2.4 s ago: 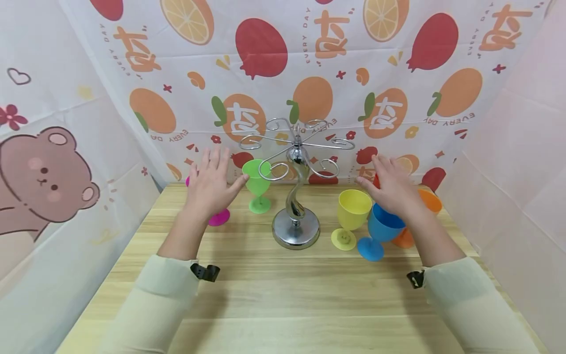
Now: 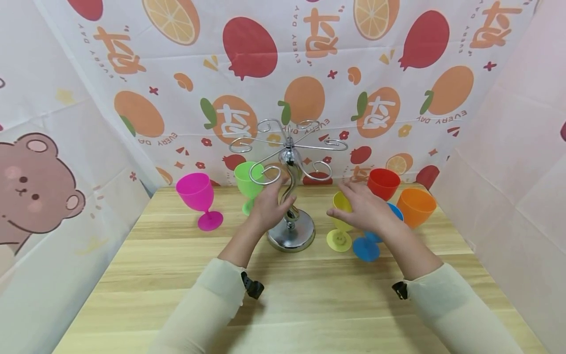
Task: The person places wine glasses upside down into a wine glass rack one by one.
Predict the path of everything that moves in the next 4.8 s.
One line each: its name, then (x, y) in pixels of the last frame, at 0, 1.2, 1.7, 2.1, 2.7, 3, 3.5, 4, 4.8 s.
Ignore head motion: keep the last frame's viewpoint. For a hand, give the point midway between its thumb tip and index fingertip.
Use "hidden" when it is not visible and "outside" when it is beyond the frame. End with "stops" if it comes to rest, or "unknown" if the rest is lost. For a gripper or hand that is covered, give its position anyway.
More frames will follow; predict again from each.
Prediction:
chrome wine glass rack: (291, 188) (289, 189) (284, 193) (278, 196) (276, 198) stops
yellow plastic wine glass: (341, 217) (341, 217) (341, 217) (341, 217) (340, 223) (340, 223) (340, 222) (343, 222) (332, 225)
left hand: (277, 186) (273, 195) (269, 199) (263, 204) (260, 207) (260, 207) (259, 207) (254, 211) (249, 220)
right hand: (317, 198) (319, 205) (319, 205) (319, 206) (320, 208) (320, 208) (319, 206) (329, 201) (329, 206)

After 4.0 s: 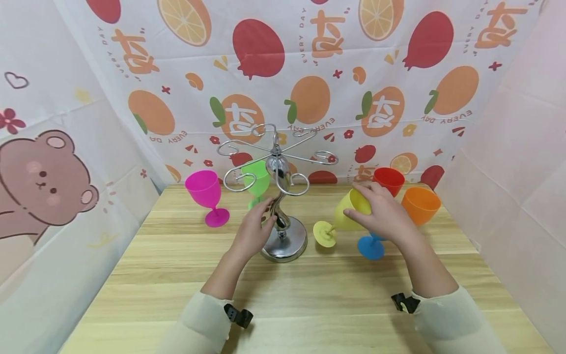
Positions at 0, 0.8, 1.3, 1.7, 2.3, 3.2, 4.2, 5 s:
yellow plastic wine glass: (347, 215) (335, 217) (325, 220) (315, 223) (309, 223) (298, 222) stops
left hand: (260, 207) (255, 215) (259, 225) (276, 240) (292, 232) (292, 231) stops
right hand: (333, 197) (333, 202) (331, 210) (323, 214) (319, 216) (307, 215) (308, 216) (311, 218)

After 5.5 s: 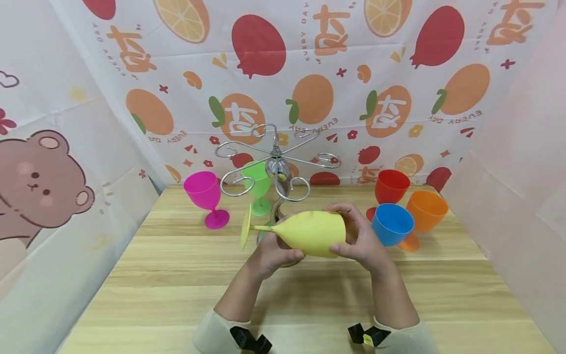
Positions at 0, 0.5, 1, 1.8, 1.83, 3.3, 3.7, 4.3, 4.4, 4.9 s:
yellow plastic wine glass: (304, 232) (304, 234) (304, 233) (305, 232) (305, 232) (308, 234) (310, 234) (312, 228) (313, 228) (314, 222)
right hand: (313, 228) (309, 233) (307, 234) (299, 237) (299, 237) (299, 235) (299, 235) (303, 228) (303, 228) (307, 219)

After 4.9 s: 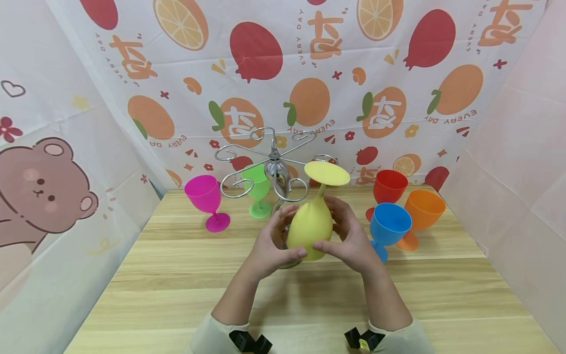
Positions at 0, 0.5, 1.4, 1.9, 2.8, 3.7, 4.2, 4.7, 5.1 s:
yellow plastic wine glass: (312, 221) (312, 219) (306, 215) (302, 213) (298, 210) (295, 212) (293, 213) stops
left hand: (288, 226) (290, 226) (282, 219) (279, 217) (276, 215) (275, 217) (274, 219) stops

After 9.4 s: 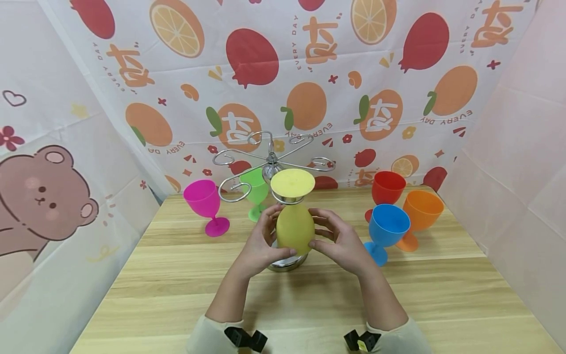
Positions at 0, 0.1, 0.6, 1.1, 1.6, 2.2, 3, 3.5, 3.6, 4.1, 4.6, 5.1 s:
chrome wine glass rack: (270, 177) (270, 177) (270, 177) (270, 177) (270, 177) (270, 177) (270, 177) (278, 200) stops

